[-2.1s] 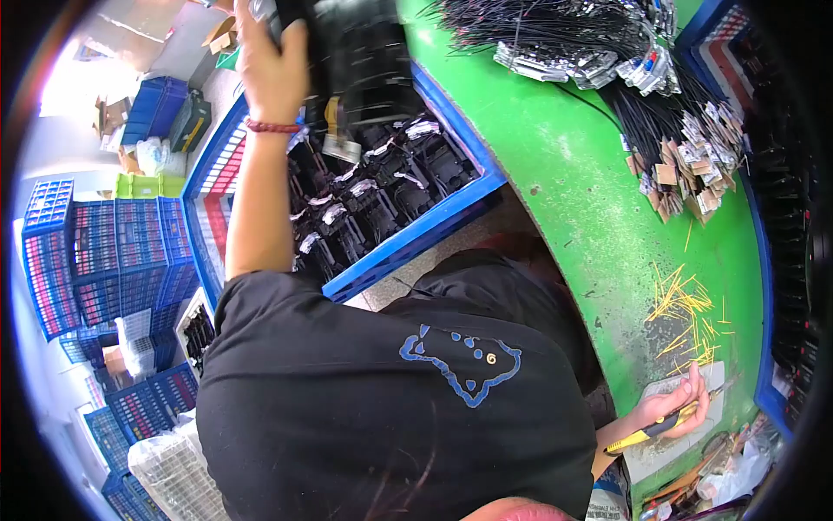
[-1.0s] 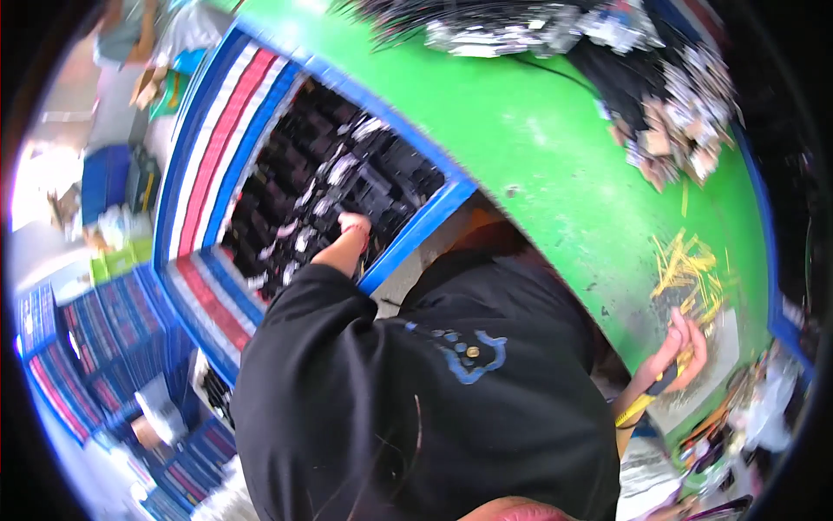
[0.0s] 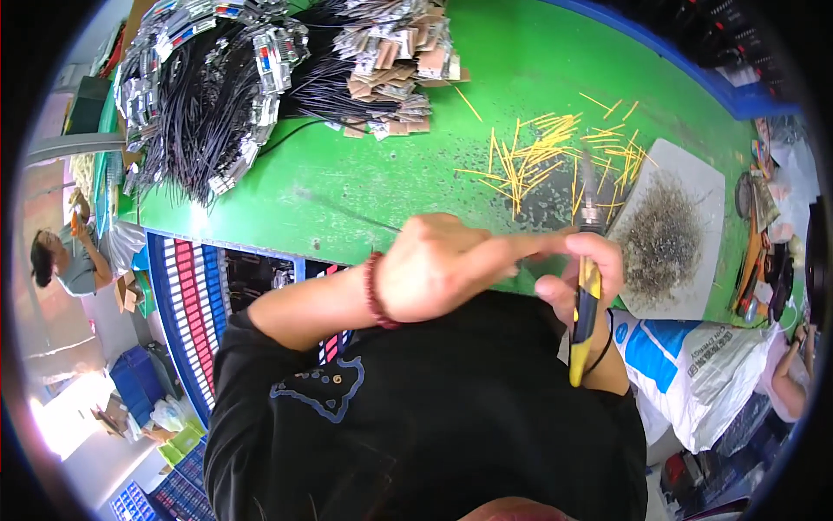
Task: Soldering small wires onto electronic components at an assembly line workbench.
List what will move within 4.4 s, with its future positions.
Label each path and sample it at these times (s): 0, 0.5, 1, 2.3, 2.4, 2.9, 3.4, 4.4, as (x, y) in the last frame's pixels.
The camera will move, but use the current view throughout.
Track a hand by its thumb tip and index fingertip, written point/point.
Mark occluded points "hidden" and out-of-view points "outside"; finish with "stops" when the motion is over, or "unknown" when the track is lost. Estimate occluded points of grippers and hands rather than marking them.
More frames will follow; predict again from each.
yellow and black soldering iron: (587, 287) (572, 289) (581, 275) (710, 296) (709, 296) (647, 301) (604, 309) (598, 302)
small circuit board with black cable: (521, 264) (521, 260) (530, 232) stops
short yellow wire: hidden hidden hidden (511, 151) (510, 152) (522, 219) (522, 234) (522, 234)
left hand: (496, 269)/(518, 251) (502, 268)/(512, 235) (477, 215)/(483, 205) (506, 143)/(515, 136) (506, 145)/(514, 138) (511, 220)/(510, 214) (509, 243)/(508, 243) (509, 244)/(508, 244)
right hand: (532, 285)/(564, 243) (530, 264)/(548, 243) (554, 241)/(568, 223) (704, 253)/(709, 253) (704, 252)/(708, 252) (633, 283)/(642, 269) (579, 296)/(592, 282) (573, 293)/(594, 272)

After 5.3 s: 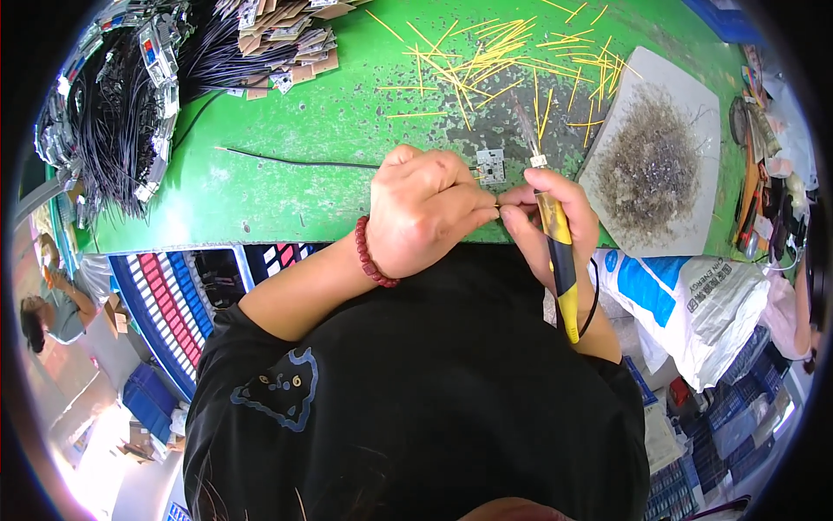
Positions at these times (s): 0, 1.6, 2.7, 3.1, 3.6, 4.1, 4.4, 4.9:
yellow and black soldering iron: (553, 228) (588, 245) (556, 200) (570, 209) (786, 232) (764, 183) (705, 117) (576, 171)
silver module with black wires: hidden hidden (160, 30) (118, 54) hidden hidden hidden (266, 107)
short yellow wire: (498, 206) (482, 181) (420, 189) stops
left hand: (481, 211)/(482, 205) (467, 180)/(466, 181) (188, 57)/(169, 26) (105, 89)/(106, 87) unknown
right hand: (503, 210)/(519, 174) (554, 240)/(579, 212) (524, 168)/(528, 135) (539, 165)/(543, 137) unknown

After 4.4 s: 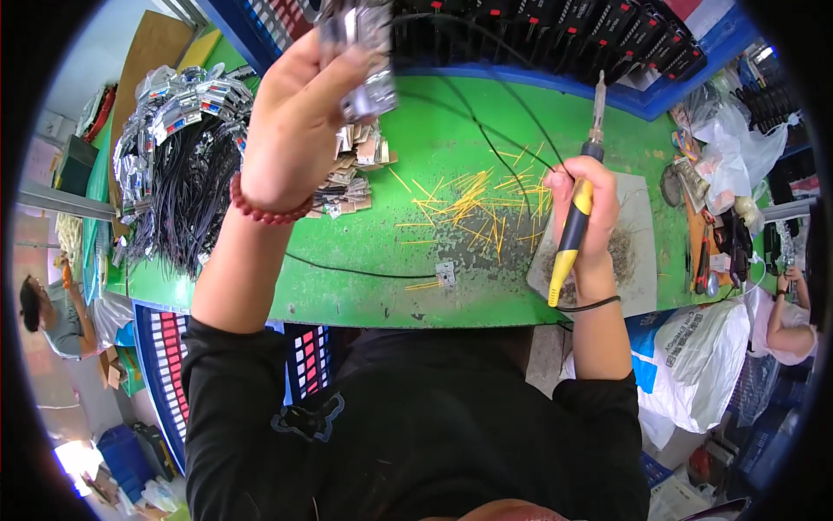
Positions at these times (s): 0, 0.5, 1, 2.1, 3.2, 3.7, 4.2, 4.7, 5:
yellow and black soldering iron: (581, 202) (524, 267) (487, 287) (506, 281) (513, 288) (634, 323) (668, 319) (668, 321) (603, 324)
silver module with black wires: (364, 59) (321, 226) (294, 229) stops
left hand: (362, 58)/(369, 59) (323, 233)/(313, 227) (447, 259)/(456, 252) (455, 273)/(453, 268) (446, 281)/(445, 277) (439, 283)/(443, 276) (439, 277)/(440, 274) (436, 279)/(437, 277) (449, 277)/(448, 273)
right hand: (552, 176)/(571, 166) (508, 248)/(510, 236) (462, 266)/(471, 248) (474, 273)/(486, 250) (488, 275)/(496, 253) (629, 304)/(633, 289) (663, 298)/(662, 297) (661, 302)/(660, 299) (592, 313)/(589, 307)

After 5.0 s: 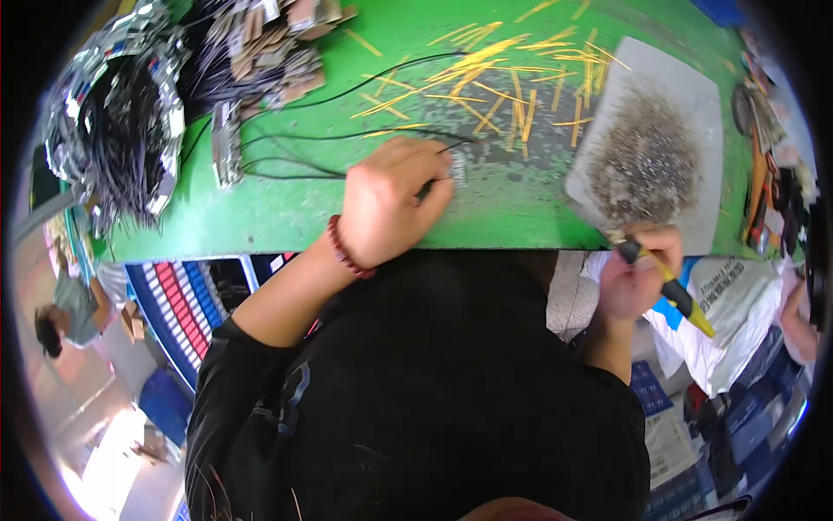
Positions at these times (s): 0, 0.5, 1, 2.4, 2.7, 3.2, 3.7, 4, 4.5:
yellow and black soldering iron: (657, 274) (577, 242) (569, 240) (568, 240) (579, 241) (549, 181) (529, 192) (524, 183) (571, 229)
left hand: (444, 178)/(442, 172) (443, 175)/(438, 174) (444, 173)/(440, 172) (444, 171)/(437, 170) (442, 170)/(437, 170) (442, 172)/(438, 170) (446, 185)/(443, 159) (448, 184)/(444, 155) (444, 178)/(444, 166)
right hand: (647, 256)/(642, 241) (551, 228)/(559, 211) (540, 230)/(551, 210) (537, 229)/(551, 209) (557, 235)/(568, 212) (504, 150)/(509, 113) (493, 163)/(489, 129) (483, 156)/(482, 118) (531, 205)/(544, 172)

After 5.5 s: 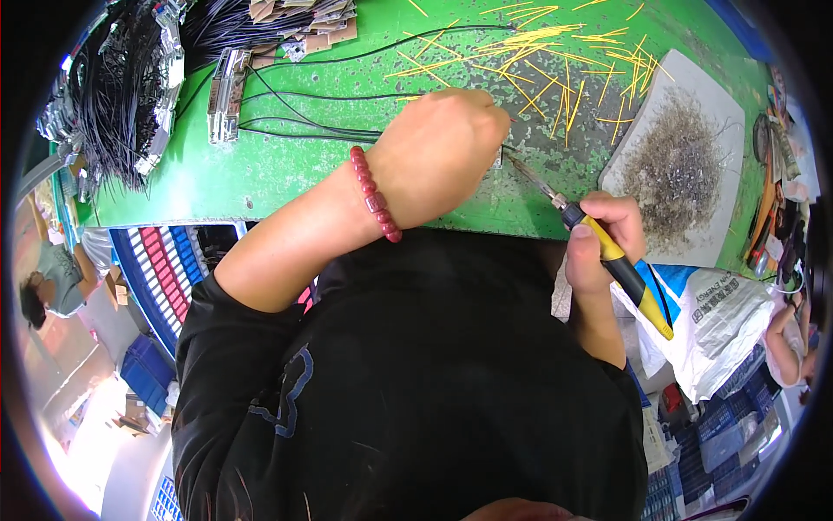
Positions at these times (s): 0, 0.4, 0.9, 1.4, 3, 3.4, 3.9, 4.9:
yellow and black soldering iron: (604, 245) (598, 237) (622, 248) (575, 186) (565, 180) (556, 174) (643, 250) (611, 243)
right hand: (574, 225)/(586, 205) (570, 222)/(581, 204) (606, 239)/(620, 213) (527, 162)/(545, 127) (523, 147)/(530, 116) (521, 149)/(528, 115) (648, 250)/(629, 181) (581, 226)/(592, 205)

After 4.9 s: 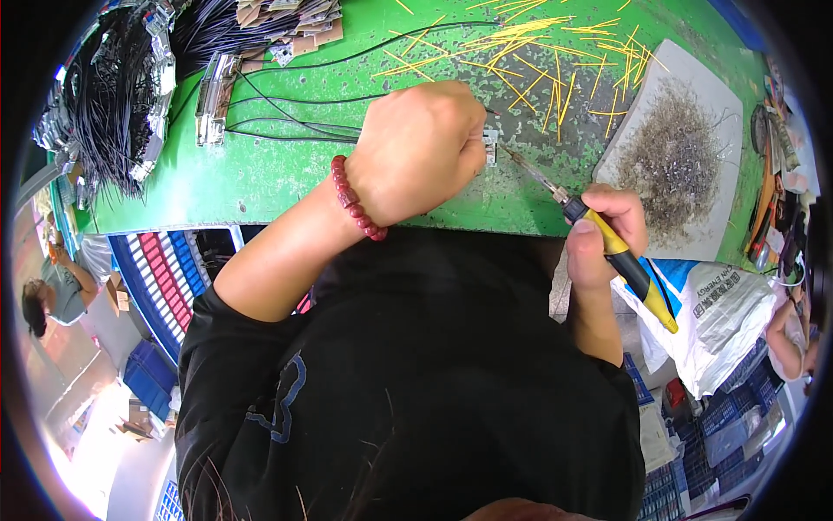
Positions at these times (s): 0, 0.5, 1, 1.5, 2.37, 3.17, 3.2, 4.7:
yellow and black soldering iron: (607, 238) (606, 238) (603, 235) (603, 233) (607, 235) (607, 237) (606, 236) (606, 214)
left hand: (469, 140)/(461, 137) (467, 137)/(457, 135) (473, 132)/(458, 128) (477, 133)/(459, 129) (479, 132)/(459, 128) (475, 133)/(458, 131) (476, 134)/(459, 131) (458, 96)/(462, 89)
right hand: (575, 222)/(586, 200) (577, 224)/(586, 199) (572, 216)/(583, 195) (571, 214)/(582, 193) (577, 216)/(590, 196) (582, 216)/(597, 196) (581, 217)/(597, 196) (560, 163)/(576, 134)

